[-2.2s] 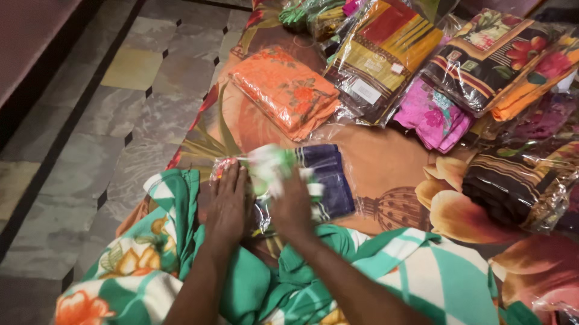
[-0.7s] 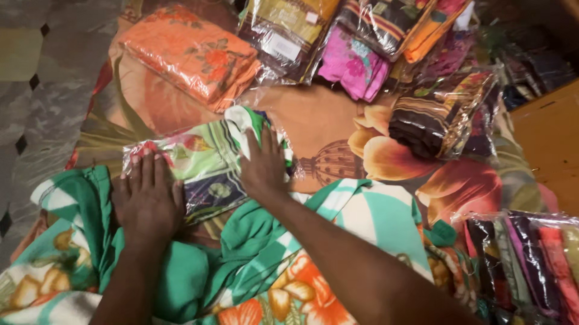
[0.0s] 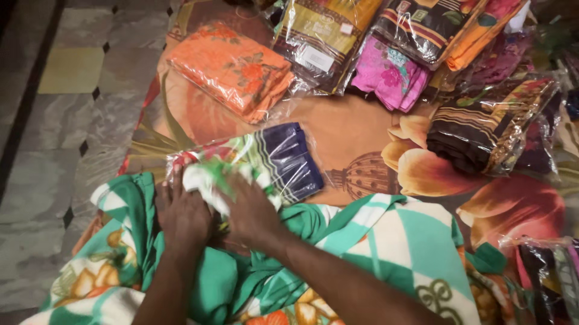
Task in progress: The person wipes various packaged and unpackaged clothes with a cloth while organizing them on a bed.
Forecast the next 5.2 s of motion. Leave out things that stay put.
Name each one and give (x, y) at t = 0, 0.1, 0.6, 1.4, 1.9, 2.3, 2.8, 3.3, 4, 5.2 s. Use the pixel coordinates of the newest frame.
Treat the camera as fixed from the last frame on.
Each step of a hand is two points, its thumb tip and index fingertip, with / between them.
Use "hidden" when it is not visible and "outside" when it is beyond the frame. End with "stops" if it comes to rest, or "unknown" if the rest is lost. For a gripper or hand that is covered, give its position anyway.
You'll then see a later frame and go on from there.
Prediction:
green and white wiping cloth: (217, 181) (224, 189) (213, 182) (282, 141) (303, 161) (369, 159) (369, 159) (369, 159) (369, 159) (296, 138)
packaged navy and green saree: (246, 172) (245, 169) (249, 170) (240, 176) (242, 179) (251, 169) (248, 173) (231, 114) (253, 163) (252, 170)
left hand: (214, 191)/(196, 166) (212, 193)/(195, 163) (209, 196)/(196, 170) (209, 189)/(190, 162) (213, 192)/(195, 165) (272, 214)/(263, 186) (295, 208)/(280, 165) (207, 123)/(194, 108) (234, 194)/(233, 198) (227, 179)/(210, 157)
right hand: (233, 207)/(222, 174) (233, 229)/(219, 189) (222, 214)/(211, 184) (277, 162)/(279, 134) (313, 178)/(302, 155) (317, 166)/(328, 150) (290, 167)/(297, 147) (317, 149)/(301, 155) (308, 161)/(314, 151) (295, 158)/(307, 132)

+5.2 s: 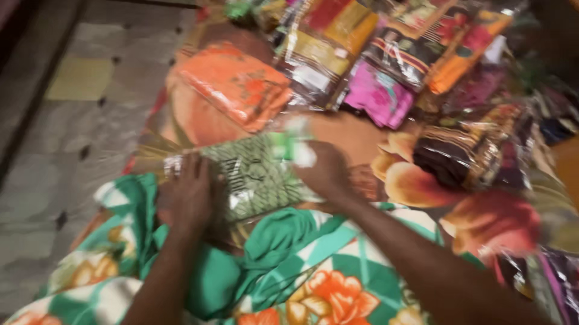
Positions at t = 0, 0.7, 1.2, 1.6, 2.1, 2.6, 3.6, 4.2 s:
green and white wiping cloth: (295, 146) (264, 141) (291, 145) (264, 149) (225, 165) (223, 175) (286, 135) (289, 157)
right hand: (291, 166)/(304, 142) (246, 170)/(250, 144) (278, 173)/(280, 148) (266, 180)/(254, 156) (220, 199)/(208, 173) (216, 213)/(208, 189) (280, 160)/(283, 138) (273, 184)/(272, 161)

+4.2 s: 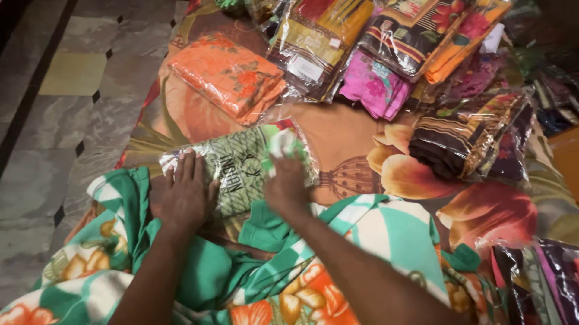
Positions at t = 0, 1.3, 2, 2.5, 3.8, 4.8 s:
green and white wiping cloth: (285, 151) (286, 161) (215, 151) (245, 156) (364, 159) (364, 159)
packaged navy and green saree: (241, 170) (238, 171) (247, 167) (246, 171) (251, 168) (262, 130)
left hand: (217, 182)/(197, 155) (206, 192)/(203, 164) (217, 189)/(206, 156) (226, 193)/(204, 161) (209, 191)/(179, 181) (194, 165)/(212, 159)
right hand: (271, 179)/(269, 156) (285, 193)/(275, 168) (221, 182)/(211, 157) (248, 190)/(240, 166) (267, 210)/(261, 176) (304, 100)/(291, 102)

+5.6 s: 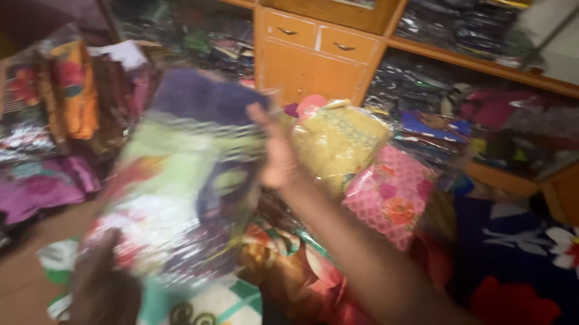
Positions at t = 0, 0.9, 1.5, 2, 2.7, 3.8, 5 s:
packaged navy and green saree: (185, 176) (378, 161) (357, 150) (348, 146) (340, 150) (327, 161) hidden
left hand: (126, 228)/(119, 200) (383, 101)/(408, 55) (319, 163)/(321, 172) (319, 166)/(317, 166) (315, 156)/(296, 146) (300, 208)/(289, 175) (46, 260)/(20, 254)
right hand: (254, 108)/(231, 111) (436, 189)/(404, 180) (377, 185)/(351, 177) (374, 170)/(363, 173) (386, 126)/(400, 120) (327, 140)/(341, 125) (54, 172)/(85, 173)

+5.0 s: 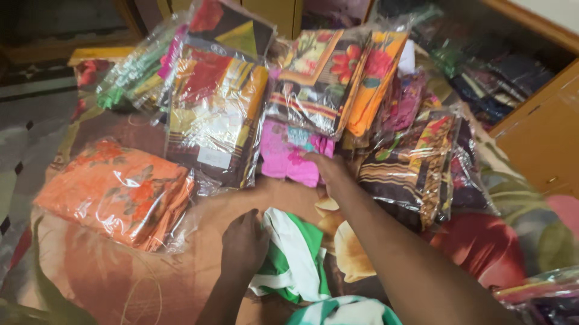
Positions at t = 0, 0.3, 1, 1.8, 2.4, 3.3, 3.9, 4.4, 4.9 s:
green and white wiping cloth: (291, 257) (291, 257) (291, 257) (275, 245) outside outside (110, 265) (81, 298) outside
packaged brown floral saree with orange back: (315, 79) (315, 79) (309, 135) (139, 319) (136, 319) outside outside outside outside
pink floral folded cloth: (294, 152) (303, 174) (282, 172) stops
left hand: (267, 228)/(255, 209) (280, 227)/(264, 207) (264, 175)/(257, 172) outside outside outside outside outside outside
right hand: (303, 153)/(313, 161) (316, 171)/(312, 172) (308, 133)/(300, 137) (240, 266)/(243, 221) outside outside (118, 294)/(104, 271) outside/(92, 309) outside

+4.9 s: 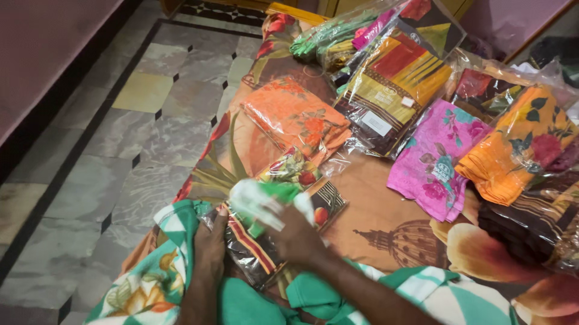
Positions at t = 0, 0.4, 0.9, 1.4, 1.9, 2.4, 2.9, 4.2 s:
green and white wiping cloth: (270, 204) (237, 239) (257, 221) (295, 191) (346, 197) (364, 210) (364, 210) (371, 222)
packaged brown floral saree with orange back: (276, 221) (270, 218) (264, 215) (259, 225) (267, 225) (263, 221) (289, 188) (289, 225)
left hand: (221, 213)/(226, 207) (207, 219)/(214, 214) (210, 218)/(215, 211) (211, 216)/(216, 212) (215, 220)/(216, 215) (226, 226)/(220, 216) (241, 239)/(263, 210) (248, 240)/(234, 223)
right hand: (271, 233)/(256, 216) (231, 269)/(225, 240) (249, 243)/(240, 224) (277, 215)/(273, 204) (354, 218)/(340, 200) (293, 185)/(301, 162) (346, 173)/(337, 163) (378, 228)/(379, 216)

